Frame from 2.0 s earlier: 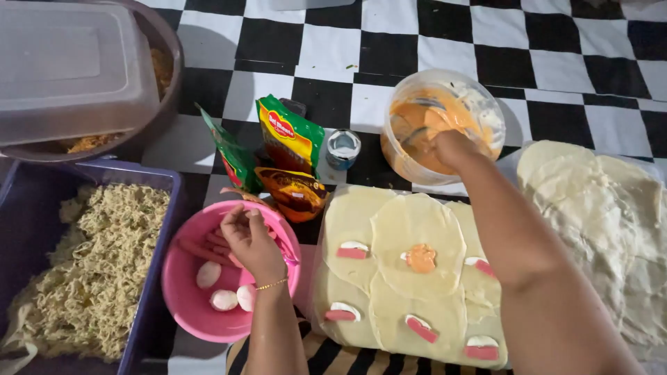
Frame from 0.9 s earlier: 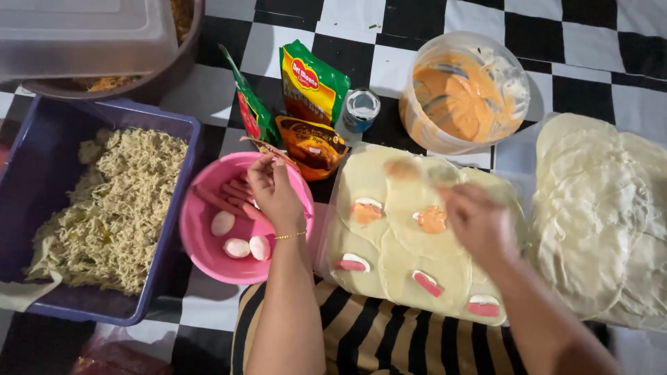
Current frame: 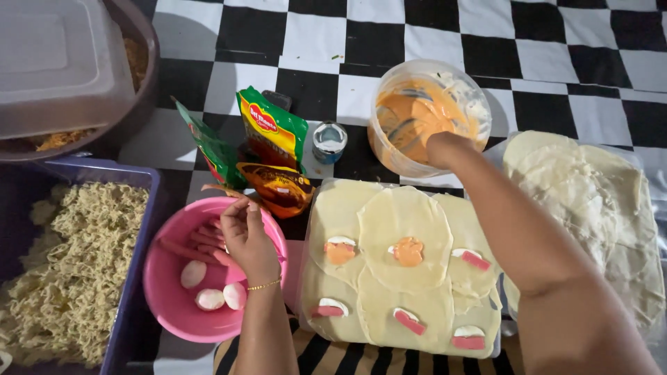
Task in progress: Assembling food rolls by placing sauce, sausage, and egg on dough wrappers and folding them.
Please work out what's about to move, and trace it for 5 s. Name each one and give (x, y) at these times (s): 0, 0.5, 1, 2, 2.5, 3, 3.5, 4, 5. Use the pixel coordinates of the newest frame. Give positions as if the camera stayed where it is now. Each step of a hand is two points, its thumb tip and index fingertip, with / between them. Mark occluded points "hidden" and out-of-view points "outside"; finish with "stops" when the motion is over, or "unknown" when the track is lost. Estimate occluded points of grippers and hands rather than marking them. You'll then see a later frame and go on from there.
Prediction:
metal spoon: (437, 140) (423, 152) (498, 266) (453, 144) (427, 154) (427, 195) (439, 282) (472, 144) (420, 152)
left hand: (253, 203)/(246, 199) (259, 203)/(252, 201) (248, 205)/(241, 206) (269, 203)/(262, 199) (269, 205)/(263, 201) unknown
right hand: (435, 157)/(437, 157) (451, 172)/(441, 162) (539, 297)/(523, 281) (470, 129)/(471, 141) (431, 164)/(431, 158) (455, 214)/(446, 203) (478, 227)/(470, 215) (490, 165)/(484, 159) (430, 152)/(419, 147)

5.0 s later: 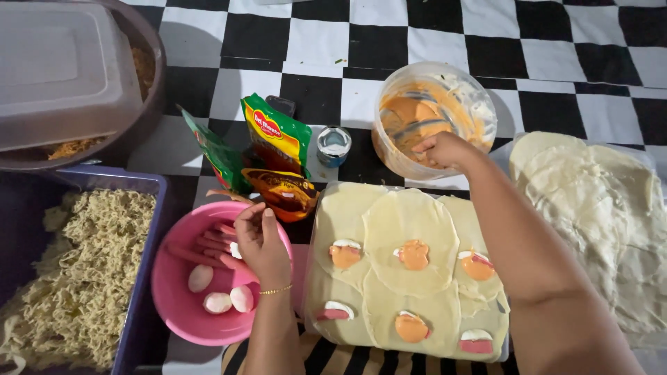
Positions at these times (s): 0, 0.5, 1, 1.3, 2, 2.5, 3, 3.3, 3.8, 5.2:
metal spoon: (419, 155) (409, 141) (361, 271) (360, 303) (446, 116) (430, 125) (407, 137) (438, 169) (489, 351) (510, 273)
left hand: (270, 210)/(265, 205) (269, 211)/(264, 206) (259, 205)/(255, 201) (256, 206)/(253, 203) (271, 208)/(266, 202) (272, 205)/(269, 201) (272, 205)/(268, 202) (265, 205)/(259, 202) (267, 213)/(264, 206) (264, 206)/(259, 204)
right hand: (429, 155)/(418, 150) (438, 155)/(426, 145) (412, 288)/(390, 270) (407, 317)/(386, 304) (459, 129)/(454, 124) (417, 129)/(411, 130) (434, 151)/(423, 139) (469, 193)/(458, 176) (531, 374)/(507, 348) (533, 303)/(520, 280)

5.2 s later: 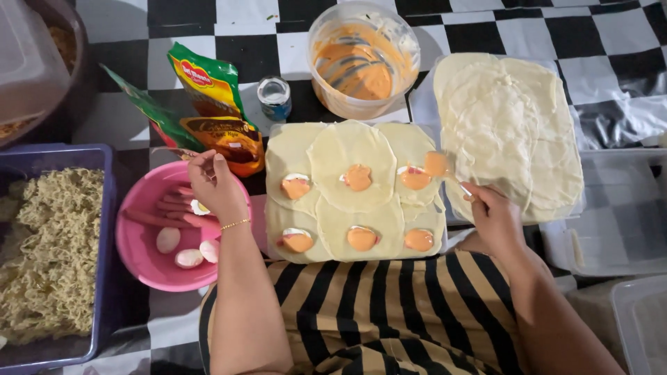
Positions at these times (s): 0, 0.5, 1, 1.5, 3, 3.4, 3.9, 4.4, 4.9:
metal spoon: (449, 176) (386, 173) (374, 166) (322, 172) (445, 165) (405, 81) (385, 85) stops
left hand: (219, 154)/(214, 152) (216, 154)/(211, 151) (218, 152)/(212, 149) (218, 151)/(215, 149) (253, 148)/(248, 143) (339, 183)/(334, 173) (343, 206)/(336, 199) (349, 200)/(338, 194) (342, 165)/(342, 167)
right hand: (476, 204)/(463, 186) (418, 198)/(403, 182) (407, 192)/(393, 178) (358, 191)/(339, 180) (472, 193)/(460, 176) (426, 96)/(420, 91) (399, 128)/(398, 127) (366, 196)/(374, 197) (369, 159)/(370, 156)

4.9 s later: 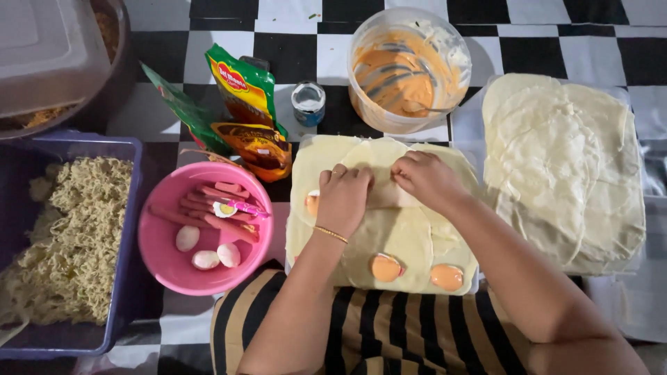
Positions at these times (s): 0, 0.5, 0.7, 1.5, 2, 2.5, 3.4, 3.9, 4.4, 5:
filled dough wrapper roll: (381, 180) (376, 176) (373, 174) (389, 175) (380, 171) (381, 174) (387, 175) (385, 167) (382, 150) (383, 138)
left hand: (369, 185)/(369, 187) (359, 188)/(365, 190) (353, 190)/(354, 186) (367, 200)/(371, 198) (373, 206)/(376, 195) (372, 202)/(370, 194) (378, 207)/(375, 186) (368, 181)/(366, 176) (364, 155)/(369, 155) (366, 139)/(366, 135)
right hand: (399, 180)/(400, 176) (395, 200)/(386, 193) (393, 196)/(378, 188) (425, 188)/(422, 191) (399, 195)/(396, 193) (395, 203)/(396, 190) (393, 202)/(398, 185) (390, 181)/(392, 176) (395, 158)/(388, 156) (399, 143)/(393, 135)

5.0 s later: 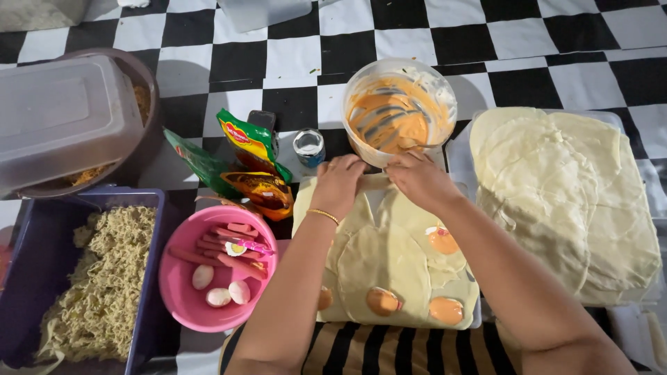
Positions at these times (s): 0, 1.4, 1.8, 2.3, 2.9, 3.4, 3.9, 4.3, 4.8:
filled dough wrapper roll: (375, 180) outside outside outside (658, 346) stops
filled dough wrapper roll: (382, 279) (382, 279) (382, 279) (382, 279) (382, 279) (375, 280) (375, 282) (366, 285) (367, 275)
left hand: (364, 180)/(364, 175) (394, 320)/(473, 301) outside (402, 353)/(417, 337) (356, 306)/(358, 285) (353, 322)/(352, 303) (357, 297)/(349, 295) (353, 298)/(345, 288) (339, 303)/(344, 296)
right hand: (395, 181)/(390, 174) outside/(496, 351) (639, 348)/(602, 331) (644, 332)/(649, 327) (657, 325)/(664, 310) (401, 331)/(397, 317) (402, 295)/(401, 288) (370, 314)/(366, 302) (420, 279)/(426, 276)

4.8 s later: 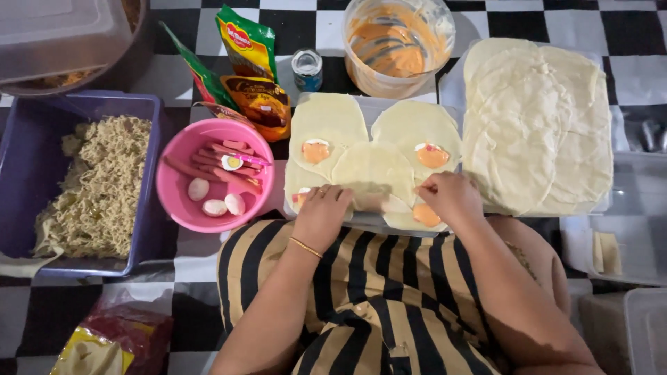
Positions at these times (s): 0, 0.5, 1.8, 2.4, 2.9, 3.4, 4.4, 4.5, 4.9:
filled dough wrapper roll: (373, 182) (379, 187) (373, 189) (376, 190) (378, 184) (381, 180) (387, 153) (389, 157) (386, 145)
left hand: (346, 202)/(351, 198) (367, 213)/(369, 202) (367, 219)/(367, 203) (368, 218)/(369, 199) (374, 204)/(371, 191) (373, 190)/(370, 184) (374, 150)/(374, 151) (375, 159)/(375, 152) (370, 142)/(374, 133)
right hand: (420, 194)/(425, 195) (404, 188)/(407, 189) (370, 180)/(376, 182) (374, 174)/(379, 174) (387, 210)/(390, 197) (393, 197)/(397, 190) (407, 155)/(404, 155) (408, 162)/(404, 155) (406, 153)/(405, 144)

